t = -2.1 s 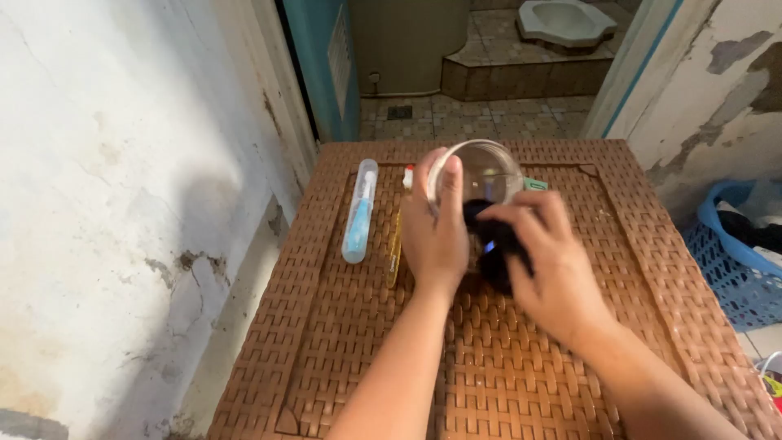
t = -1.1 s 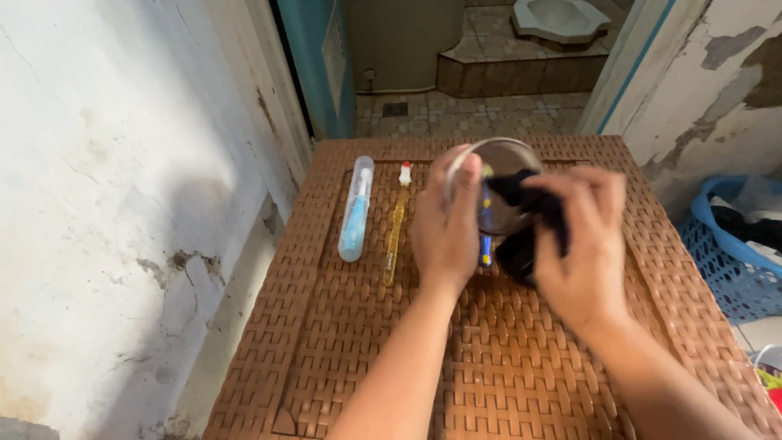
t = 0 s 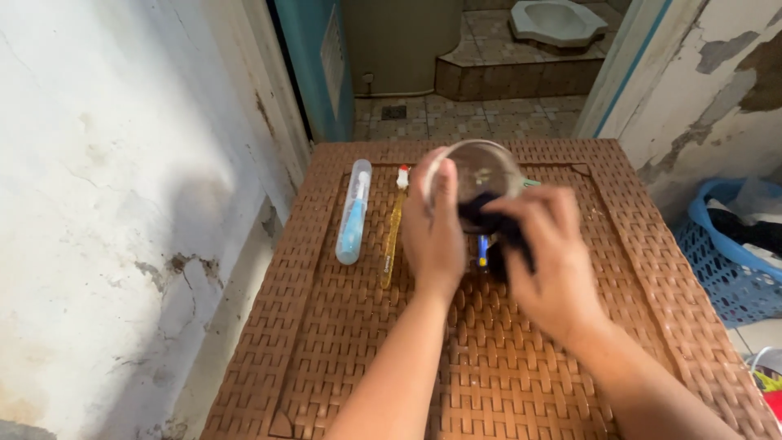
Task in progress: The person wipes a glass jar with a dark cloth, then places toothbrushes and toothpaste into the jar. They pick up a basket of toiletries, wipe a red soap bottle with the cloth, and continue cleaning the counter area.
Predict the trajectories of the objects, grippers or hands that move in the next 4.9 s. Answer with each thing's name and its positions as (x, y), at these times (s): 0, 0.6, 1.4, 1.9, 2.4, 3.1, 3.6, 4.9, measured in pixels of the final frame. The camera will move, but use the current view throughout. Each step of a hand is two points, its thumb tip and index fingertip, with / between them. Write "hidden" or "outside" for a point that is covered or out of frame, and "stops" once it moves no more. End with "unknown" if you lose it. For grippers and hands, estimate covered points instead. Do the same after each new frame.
clear glass jar: (473, 187) (476, 185) (463, 183) (468, 187) (481, 201) (470, 198) (476, 197) (470, 195)
dark cloth: (501, 230) (501, 230) (489, 239) (498, 233) (524, 220) (504, 240) (507, 245) (522, 233)
left hand: (442, 165)/(447, 153) (448, 171)/(447, 153) (436, 170)/(435, 154) (442, 178)/(434, 159) (463, 185)/(452, 169) (490, 221)/(439, 168) (501, 225)/(441, 161) (507, 221)/(441, 152)
right hand: (517, 246)/(498, 210) (522, 236)/(508, 200) (506, 254)/(488, 217) (520, 244)/(503, 205) (534, 225)/(525, 189) (509, 261)/(495, 222) (522, 251)/(511, 209) (533, 240)/(529, 194)

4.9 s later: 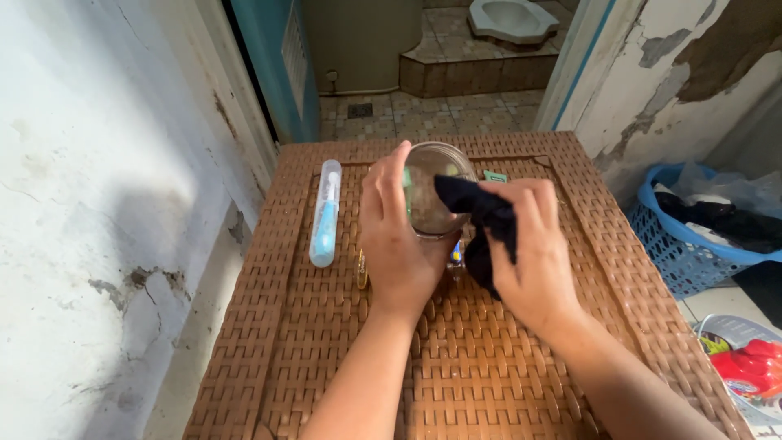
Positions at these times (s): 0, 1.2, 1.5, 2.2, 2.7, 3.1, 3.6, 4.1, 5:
dark cloth: (486, 226) (487, 222) (455, 238) (482, 225) (465, 238) (476, 227) (465, 238) (484, 226) (486, 221)
left hand: (472, 214)/(402, 150) (463, 216)/(404, 153) (441, 204)/(400, 144) (465, 212)/(419, 151) (438, 203)/(412, 146) (465, 211)/(410, 151) (452, 200)/(403, 145) (472, 217)/(408, 156) (466, 213)/(412, 152)
right hand: (498, 232)/(490, 187) (499, 227)/(497, 190) (474, 264)/(458, 223) (483, 232)/(481, 196) (475, 257)/(466, 217) (483, 242)/(475, 206) (480, 251)/(466, 213) (495, 228)/(495, 193) (491, 219)/(489, 183)

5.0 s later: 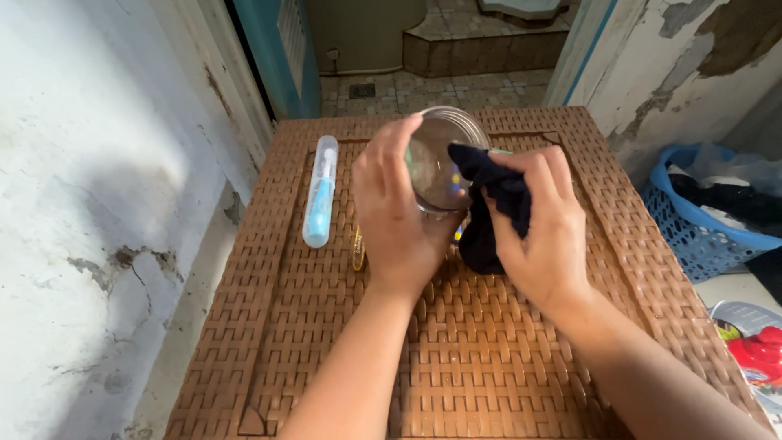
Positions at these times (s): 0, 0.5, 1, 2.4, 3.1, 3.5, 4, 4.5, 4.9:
clear glass jar: (446, 160) (429, 156) (433, 156) (438, 161) (432, 156) (432, 157) (431, 156) (437, 158) (439, 157)
dark cloth: (494, 202) (480, 207) (465, 217) (477, 210) (451, 217) (456, 219) (455, 215) (480, 204) (478, 204)
left hand: (472, 194)/(415, 127) (466, 183)/(394, 123) (448, 165)/(399, 119) (463, 186)/(402, 128) (442, 175)/(400, 122) (433, 184)/(400, 120) (442, 172)/(398, 121) (472, 187)/(403, 125) (471, 190)/(405, 120)
right hand: (498, 200)/(498, 161) (480, 205)/(480, 174) (477, 226)/(467, 189) (486, 219)/(475, 173) (462, 248)/(443, 190) (473, 240)/(453, 191) (475, 239)/(455, 190) (497, 218)/(481, 164) (497, 218)/(479, 164)

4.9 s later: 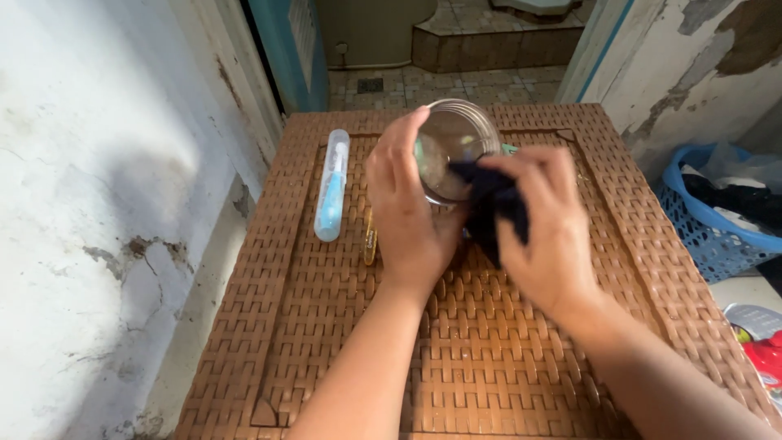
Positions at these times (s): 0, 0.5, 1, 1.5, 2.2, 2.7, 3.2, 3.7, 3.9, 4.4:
clear glass jar: (453, 153) (465, 157) (460, 159) (456, 159) (459, 161) (455, 159) (458, 159) (454, 158) (465, 163) (465, 161)
dark cloth: (492, 202) (509, 191) (499, 200) (481, 215) (496, 196) (479, 209) (479, 214) (482, 209) (513, 191) (509, 195)
left hand: (484, 187)/(421, 115) (493, 195)/(442, 121) (485, 195)/(435, 125) (449, 186)/(433, 113) (480, 196)/(436, 129) (463, 178)/(423, 118) (452, 183)/(429, 124) (466, 190)/(425, 122) (485, 199)/(444, 127) (491, 195)/(439, 125)
right hand: (510, 217)/(494, 161) (520, 206)/(511, 152) (514, 213)/(498, 165) (496, 233)/(478, 184) (510, 212)/(496, 169) (492, 229)/(474, 189) (487, 233)/(473, 194) (495, 229)/(482, 192) (518, 205)/(512, 166) (517, 211)/(504, 174)

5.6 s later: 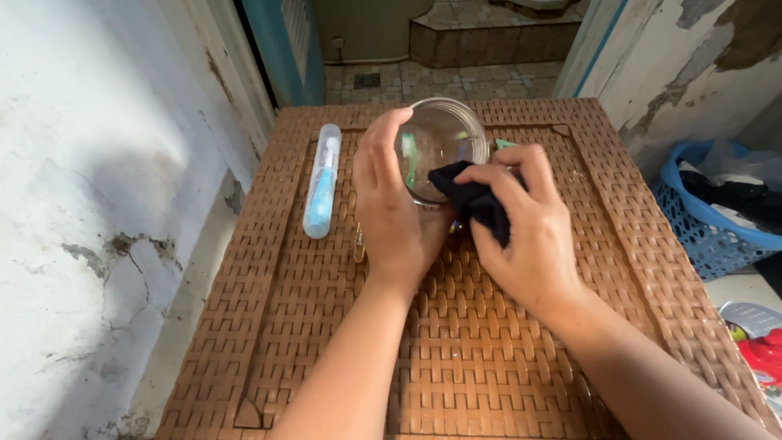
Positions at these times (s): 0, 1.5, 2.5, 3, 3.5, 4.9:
dark cloth: (474, 199) (494, 186) (464, 208) (471, 205) (487, 199) (502, 188)
left hand: (464, 185)/(409, 112) (476, 185)/(422, 115) (444, 171)/(409, 107) (459, 170)/(411, 111) (471, 185)/(417, 114) (488, 188)/(425, 115)
right hand: (487, 217)/(472, 180) (501, 205)/(490, 160) (480, 231)/(464, 184) (487, 227)/(468, 185) (499, 211)/(480, 165) (515, 205)/(496, 163)

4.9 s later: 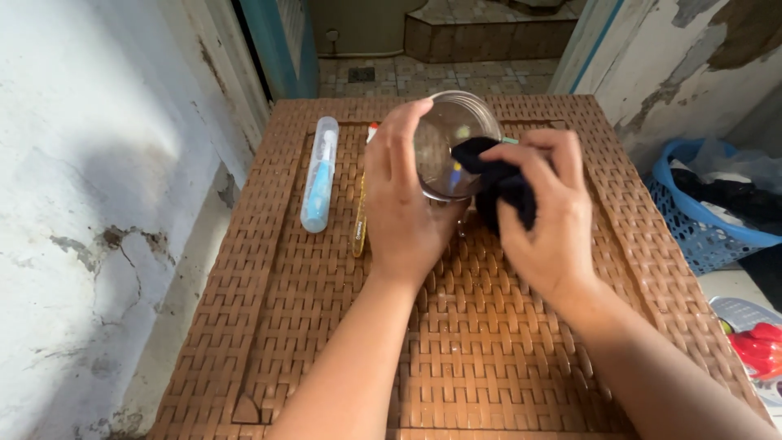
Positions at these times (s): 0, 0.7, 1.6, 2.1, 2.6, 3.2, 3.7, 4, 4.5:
clear glass jar: (455, 147) (448, 143) (460, 146) (467, 153) (452, 147) (468, 161) (467, 165) (470, 163) (464, 171)
dark cloth: (501, 182) (484, 194) (509, 179) (519, 178) (495, 182) (516, 178) stops
left hand: (487, 182)/(425, 108) (486, 173)/(413, 107) (502, 186)/(432, 105) (499, 192)/(446, 112) (490, 182)/(425, 104) (495, 207)/(448, 117) (500, 204)/(450, 118) (507, 205)/(454, 116) (485, 225)/(447, 126)
right hand: (514, 200)/(495, 157) (501, 210)/(480, 167) (526, 191)/(505, 147) (534, 193)/(510, 149) (516, 204)/(495, 169) (534, 192)/(511, 153) (531, 192)/(509, 156) (536, 193)/(514, 159) (535, 194)/(515, 153)

